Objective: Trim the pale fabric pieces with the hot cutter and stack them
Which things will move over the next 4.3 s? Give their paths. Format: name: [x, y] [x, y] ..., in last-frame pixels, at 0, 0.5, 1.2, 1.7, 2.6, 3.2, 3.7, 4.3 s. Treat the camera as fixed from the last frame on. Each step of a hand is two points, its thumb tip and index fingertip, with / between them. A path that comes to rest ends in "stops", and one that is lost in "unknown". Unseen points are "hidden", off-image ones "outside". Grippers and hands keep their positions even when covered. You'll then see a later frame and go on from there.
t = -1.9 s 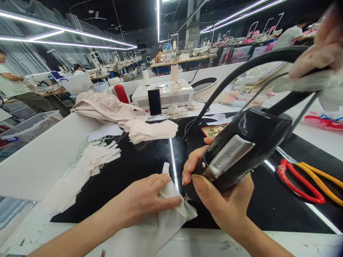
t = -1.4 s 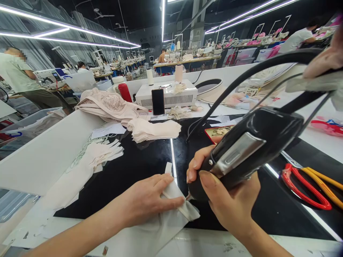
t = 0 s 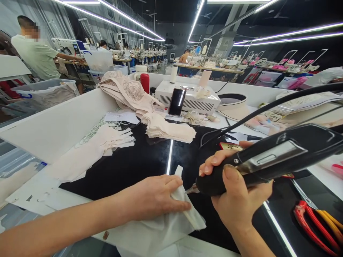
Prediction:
black hot cutter: [268, 158] [261, 152] [244, 146] [268, 154] [294, 155] stops
pale fabric piece: [170, 222] [171, 222] [171, 218] [166, 216] [155, 212] [162, 222] [160, 239] [159, 246]
teal thread snips: hidden hidden [250, 195] [250, 195] [221, 183] [256, 212] [207, 223] [204, 238]
left hand: [174, 199]/[190, 206] [176, 200]/[191, 206] [171, 199]/[189, 204] [160, 188]/[182, 191] [177, 195]/[176, 195] [194, 217]/[190, 214] [206, 238]/[202, 229] [198, 248]/[198, 243]
right hand: [220, 159]/[240, 145] [216, 154]/[238, 141] [207, 148]/[225, 139] [220, 152]/[240, 150] [226, 184]/[220, 176] [250, 213]/[245, 218] [225, 235]/[202, 213] [214, 246]/[193, 221]

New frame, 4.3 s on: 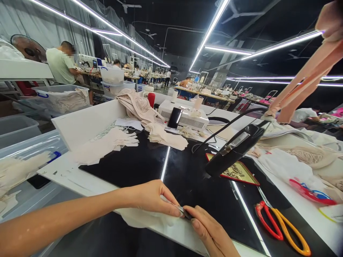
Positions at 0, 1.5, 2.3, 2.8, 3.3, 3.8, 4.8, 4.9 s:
pale fabric piece: [152, 218] [151, 222] [151, 224] [148, 216] [146, 205] [150, 180] [167, 121] [164, 134]
teal thread snips: [186, 213] [182, 214] [190, 212] [204, 193] [212, 189] stops
left hand: [180, 218]/[181, 219] [179, 221]/[179, 223] [179, 221]/[179, 225] [175, 208]/[174, 213] [174, 189]/[169, 196] [152, 157]/[147, 163] [158, 119]/[158, 123] [156, 130]/[156, 134]
right hand: [193, 220]/[179, 208] [189, 221]/[178, 210] [198, 219]/[186, 208] [206, 200]/[205, 188] [162, 215]/[157, 195] [156, 187]/[158, 195] [181, 126]/[182, 128] [174, 135]/[176, 136]

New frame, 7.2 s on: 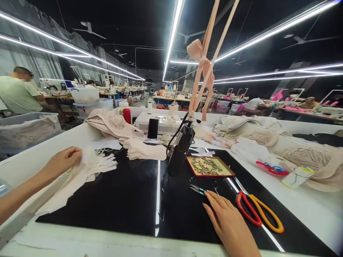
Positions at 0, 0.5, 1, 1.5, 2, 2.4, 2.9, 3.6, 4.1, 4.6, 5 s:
black hot cutter: [181, 148] [181, 148] [181, 148] [181, 148] [181, 148] [181, 148] [181, 148] [181, 148] [181, 148] [212, 149] [210, 155]
pale fabric piece: [78, 171] [107, 203] [134, 232] outside outside outside outside [141, 219] [161, 215] [166, 229] [168, 235]
left hand: [84, 152]/[84, 156] [129, 177]/[115, 188] [152, 203]/[139, 209] [154, 224]/[143, 222] [168, 244]/[153, 245] outside [155, 252]/outside [151, 193]/[155, 192] [153, 221]/[163, 220] [157, 218]/[161, 227] [159, 220]/[163, 226]

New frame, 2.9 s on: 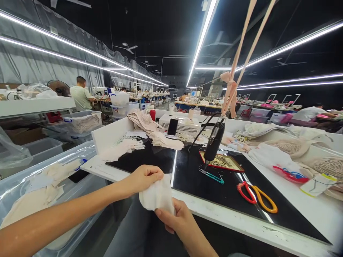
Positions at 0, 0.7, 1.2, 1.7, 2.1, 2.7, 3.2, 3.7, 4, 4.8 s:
black hot cutter: [214, 142] [214, 142] [214, 142] [211, 139] [207, 141] [205, 142] [208, 143] [207, 143] stops
pale fabric piece: [158, 195] [159, 167] [168, 166] [169, 168] [170, 167] [169, 166] stops
left hand: [170, 176]/[161, 184] [167, 165]/[170, 166] [167, 183]/[174, 184] [170, 183]/[172, 187] [171, 184]/[174, 188] [174, 182]/[177, 187] [173, 182]/[176, 187] [173, 182]/[176, 186] [174, 182]/[177, 186] [175, 182]/[179, 185]
right hand: [153, 208]/[159, 215] [182, 191]/[180, 191] [196, 162]/[203, 151] [189, 139]/[196, 133] [187, 139]/[192, 135] [185, 137]/[191, 135] [189, 139]/[193, 136] [188, 140]/[191, 136] stops

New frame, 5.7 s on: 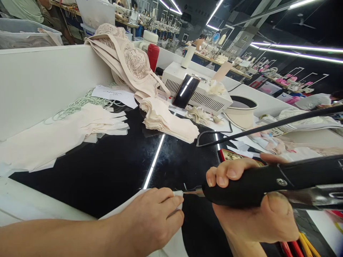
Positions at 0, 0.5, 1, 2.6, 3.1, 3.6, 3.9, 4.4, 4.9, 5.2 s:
black hot cutter: [289, 183] [288, 182] [286, 184] outside hidden hidden hidden hidden hidden hidden
pale fabric piece: [176, 243] [175, 245] [176, 245] [187, 232] [167, 208] [157, 203] [148, 198] [144, 196] [142, 196] [137, 198]
left hand: [174, 213]/[177, 216] [176, 212]/[178, 214] [176, 213]/[178, 213] outside [169, 230]/[172, 219] [166, 228]/[169, 218] [164, 227]/[168, 218] [165, 225]/[170, 218] [165, 224]/[170, 218] [161, 221]/[165, 218]
right hand: [273, 191]/[266, 160] [274, 194]/[265, 160] [270, 201]/[258, 160] [303, 205]/[301, 194] unknown

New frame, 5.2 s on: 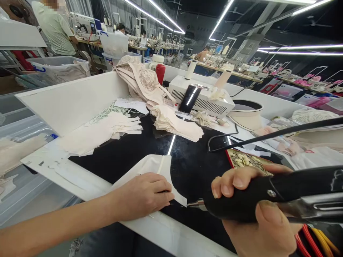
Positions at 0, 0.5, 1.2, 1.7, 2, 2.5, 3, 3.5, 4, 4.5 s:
black hot cutter: [289, 196] [274, 191] [242, 168] [255, 178] [259, 180] [248, 179] [261, 188] [286, 161] [274, 153] [263, 155]
pale fabric piece: [154, 166] [147, 166] [144, 166] [144, 166] [144, 166] [144, 165] [145, 166] [161, 170] [176, 195] [167, 195]
left hand: [172, 201]/[174, 200] [171, 199]/[173, 199] [173, 199]/[173, 199] [173, 198]/[172, 199] [172, 197]/[172, 199] [172, 197]/[172, 199] [171, 198]/[173, 199] [156, 179]/[160, 182] [167, 186]/[176, 184] [168, 191]/[178, 177]
right hand: [259, 194]/[267, 170] [258, 184]/[270, 164] [221, 163]/[239, 149] [235, 172]/[253, 156] [240, 176]/[256, 157] [228, 175]/[244, 159] [241, 182]/[257, 164] [239, 158]/[254, 147] [238, 150]/[247, 139] [228, 149]/[237, 143]

